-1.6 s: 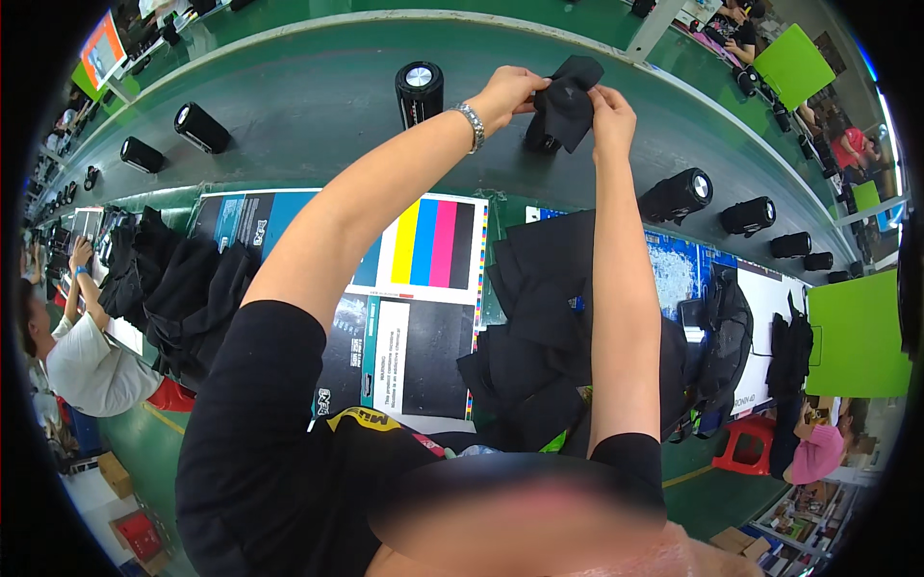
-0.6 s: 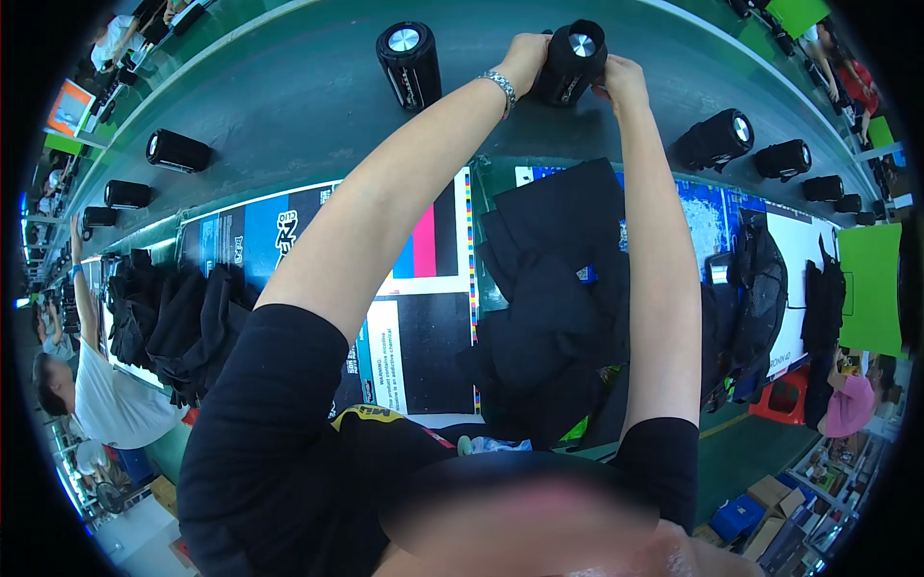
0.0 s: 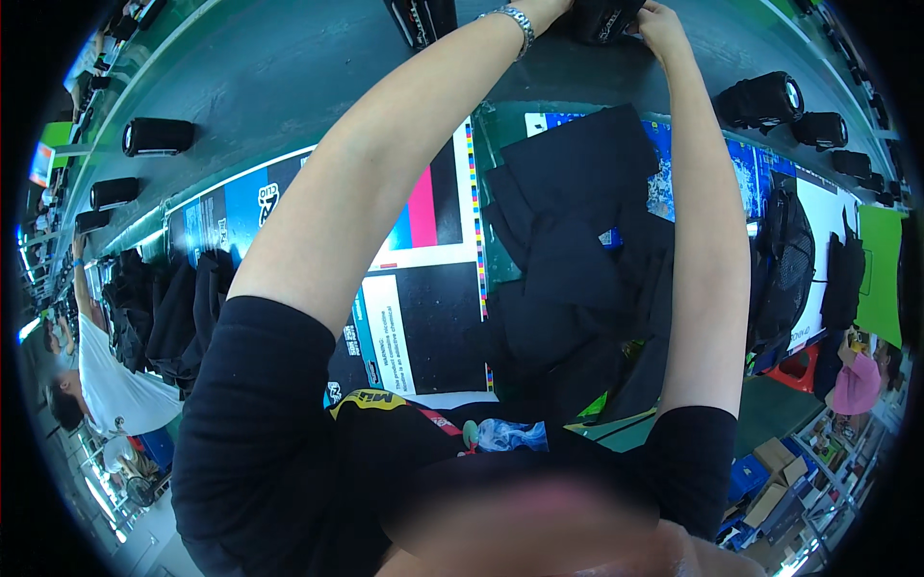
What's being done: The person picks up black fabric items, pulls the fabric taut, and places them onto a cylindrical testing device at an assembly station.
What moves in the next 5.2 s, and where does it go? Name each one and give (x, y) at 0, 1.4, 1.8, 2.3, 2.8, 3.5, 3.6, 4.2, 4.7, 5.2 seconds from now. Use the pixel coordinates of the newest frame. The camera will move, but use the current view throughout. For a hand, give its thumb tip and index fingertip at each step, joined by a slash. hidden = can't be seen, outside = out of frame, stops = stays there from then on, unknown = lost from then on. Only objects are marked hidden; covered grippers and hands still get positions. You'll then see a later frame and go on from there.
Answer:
black cylindrical speaker: (606, 17) (630, 12) (757, 41) (687, 33) (698, 45) (738, 67) (747, 74) (726, 71) (736, 84) (780, 183)
black fabric sleeve: (606, 20) (637, 23) (781, 53) (715, 56) (718, 66) (754, 81) (761, 87) (725, 82) (731, 84) (780, 183)
black cylindrical speaker: (422, 17) (422, 17) (422, 17) (422, 17) (422, 17) (422, 17) (422, 17) (422, 17) (422, 17) (641, 4)
left hand: outside outside outside outside outside (747, 28)/(730, 11) (753, 27)/(734, 10) outside/(704, 18) (688, 54)/(681, 65) (266, 267)/(254, 242)
right hand: outside (652, 26)/(646, 41) (779, 53)/(761, 40) (638, 11)/outside (680, 25)/(697, 19) (685, 17)/(686, 14) (698, 23)/(691, 18) (730, 30)/(707, 19) (744, 65)/(732, 52) outside

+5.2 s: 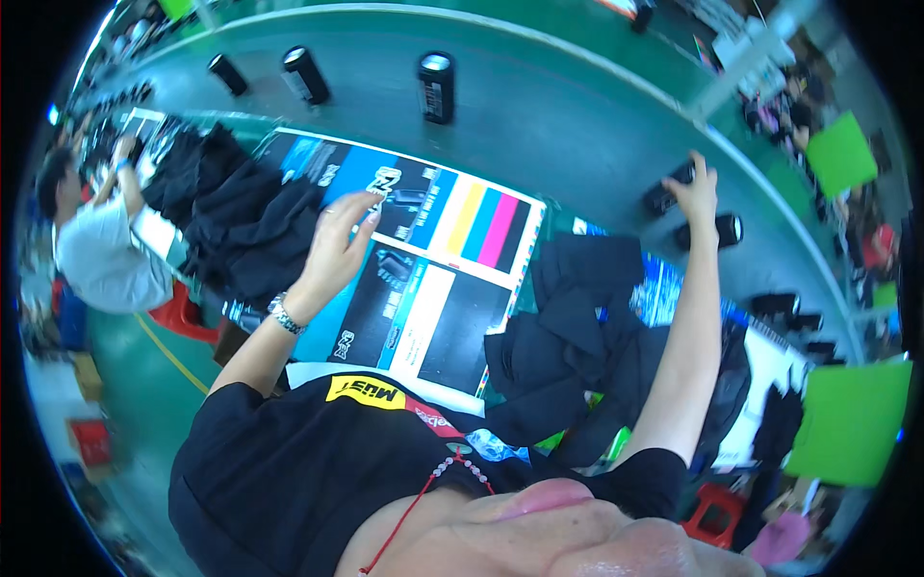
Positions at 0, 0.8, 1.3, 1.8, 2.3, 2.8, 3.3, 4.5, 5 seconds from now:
black cylindrical speaker: (671, 189) (306, 137) (299, 133) stops
black fabric sleeve: hidden hidden hidden hidden (386, 216) (414, 225) (447, 230) (430, 249) (563, 165)
bunch of black fabric sleeves: hidden (315, 231) (307, 230) (351, 197) (450, 264) (395, 284) (440, 281) (453, 295) (579, 216)
left hand: (380, 216)/(382, 195) (341, 241)/(314, 200) (296, 209)/(302, 193) (317, 170)/(341, 165) (351, 155)/(378, 168) (381, 179)/(402, 163) (414, 210)/(422, 212) (391, 195)/(406, 207) (557, 129)/(555, 129)
right hand: (670, 181)/(695, 150) (293, 149)/(299, 94) (404, 166)/(412, 162) (370, 192)/(375, 176) (483, 194)/(471, 198) (394, 224)/(400, 213) (476, 206)/(449, 206) (458, 228)/(450, 230) (602, 156)/(609, 157)

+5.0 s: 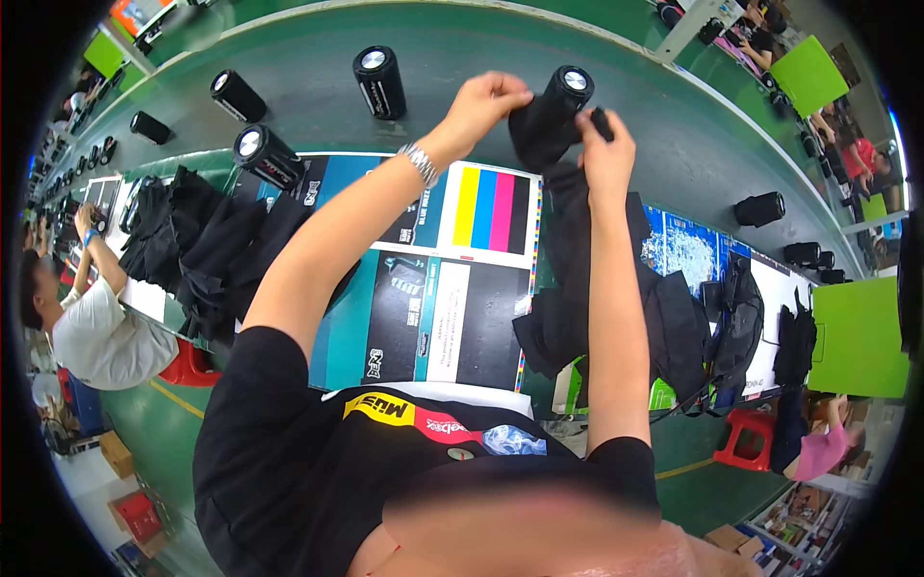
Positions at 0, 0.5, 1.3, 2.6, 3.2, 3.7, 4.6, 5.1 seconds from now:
black cylindrical speaker: (564, 98) (564, 98) (582, 117) (635, 107) (636, 118) (728, 180) stops
black fabric sleeve: (543, 130) (589, 79) (596, 106) (640, 99) (646, 115) (726, 182) stops
bunch of black fabric sleeves: (575, 180) (586, 146) (597, 168) (605, 156) (611, 168) (671, 183) (636, 166) (556, 241)
left hand: (534, 96)/(531, 97) (552, 65)/(552, 71) (583, 82)/(589, 89) (562, 61)/(559, 59) (626, 82)/(615, 72) (625, 45)/(622, 50) (596, 93)/(598, 108) (538, 205)/(538, 195)
right hand: (585, 116)/(592, 115) (593, 76)/(589, 79) (603, 113)/(604, 119) (611, 105)/(632, 98) (599, 106)/(626, 106) (662, 127)/(662, 132) (679, 129)/(670, 140) (581, 175)/(573, 172)

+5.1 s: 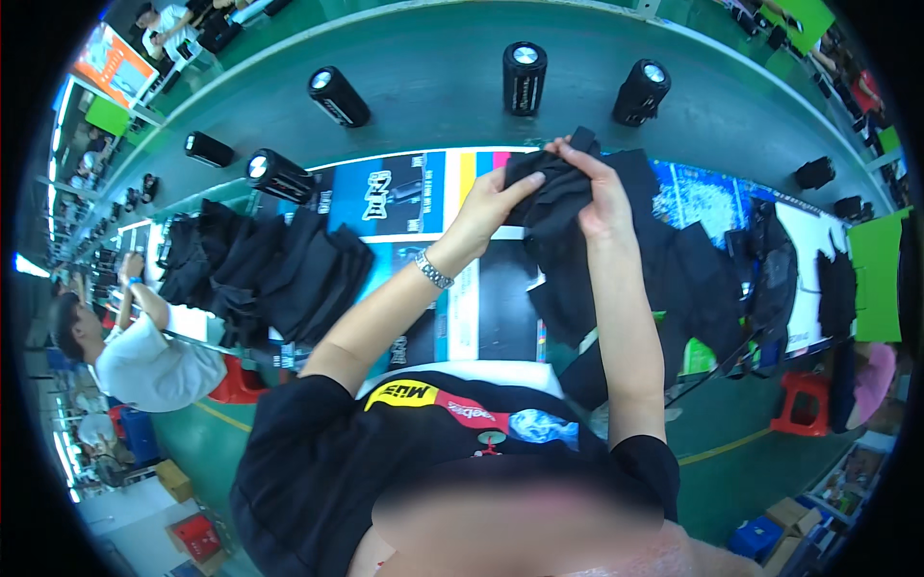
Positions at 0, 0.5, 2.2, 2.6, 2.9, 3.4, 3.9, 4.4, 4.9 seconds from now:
black cylindrical speaker: (524, 78) (524, 78) (524, 78) (524, 78) (524, 78) (524, 78) (524, 78) (632, 96) (613, 85)
black fabric sleeve: (537, 182) (476, 181) (515, 177) (552, 164) (605, 165) (620, 77) (606, 83) (607, 88) (606, 100)
bunch of black fabric sleeves: (560, 209) (499, 235) (558, 219) (606, 206) (635, 208) (655, 80) (631, 128) (641, 124) (634, 140)
left hand: (533, 175)/(537, 167) (427, 195)/(442, 191) (460, 150)/(482, 149) (537, 113)/(567, 128) (593, 133)/(608, 144) (593, 57)/(591, 57) (584, 65)/(591, 68) (618, 53)/(619, 68) (605, 79)/(604, 78)
right hand: (572, 140)/(565, 139) (528, 190)/(519, 185) (552, 167)/(551, 164) (603, 149)/(594, 144) (629, 139)/(616, 135) (649, 66)/(657, 62) (629, 65)/(627, 76) (632, 82)/(637, 83) (639, 102)/(644, 103)

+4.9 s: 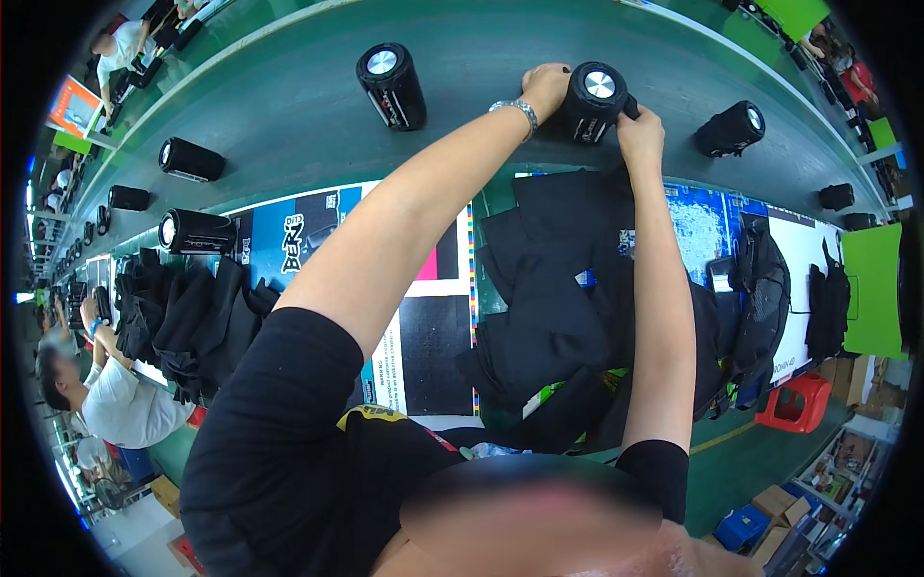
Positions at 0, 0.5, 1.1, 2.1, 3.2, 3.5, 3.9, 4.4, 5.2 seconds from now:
black cylindrical speaker: (592, 102) (637, 114) (635, 90) (663, 123) (673, 144) (675, 157) (678, 144) (644, 198) (419, 259)
black fabric sleeve: (591, 110) (628, 124) (624, 89) (634, 121) (655, 135) (657, 145) (662, 134) (623, 194) (421, 254)
bunch of black fabric sleeves: (621, 159) (648, 174) (612, 172) (660, 178) (693, 189) (698, 189) (691, 181) (702, 199) (594, 236)
left hand: (591, 85)/(590, 83) (619, 85)/(611, 75) (545, 32)/(569, 48) (664, 77)/(649, 63) (683, 73)/(669, 60) (697, 83)/(685, 68) (697, 75)/(683, 62) (659, 133)/(611, 118) (418, 251)/(399, 239)
right hand: (629, 115)/(635, 115) (648, 136)/(652, 130) (664, 89)/(646, 95) (648, 102)/(657, 112) (668, 113)/(678, 117) (673, 115)/(680, 118) (683, 108)/(687, 107) (631, 194)/(659, 167) (376, 275)/(424, 231)

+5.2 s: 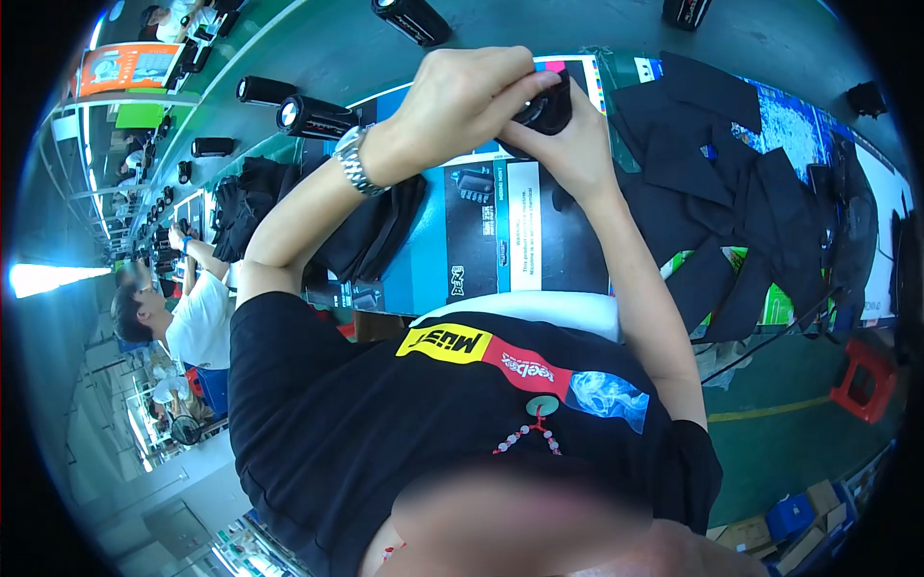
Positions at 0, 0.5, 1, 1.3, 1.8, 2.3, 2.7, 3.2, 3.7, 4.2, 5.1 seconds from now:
black cylindrical speaker: (537, 113) (504, 107) (517, 116) (513, 116) outside outside stops
black fabric sleeve: (537, 113) (499, 96) (515, 128) (511, 127) outside outside stops
black cylindrical speaker: (687, 12) (687, 12) (687, 12) (687, 12) (687, 12) (740, 10) (794, 17) (338, 13) (314, 114) stops
black cylindrical speaker: (411, 17) (411, 17) (411, 17) (411, 17) (411, 17) outside outside (265, 127) (288, 126) (263, 134) (263, 134)
bunch of black fabric sleeves: (699, 83) (646, 107) (558, 64) (579, 78) outside outside outside (481, 10) (353, 118) (409, 77) (531, 144)
left hand: (540, 90)/(520, 83) (393, 68)/(430, 57) (469, 66)/(530, 77) (470, 73)/(522, 84) (503, 85)/(516, 79) outside outside (264, 124)/(242, 99) (288, 138)/(268, 101) (253, 138)/(228, 125) (409, 118)/(424, 106)
right hand: (495, 129)/(536, 94) (596, 74)/(589, 60) (534, 58)/(520, 73) (522, 90)/(533, 58) outside unknown

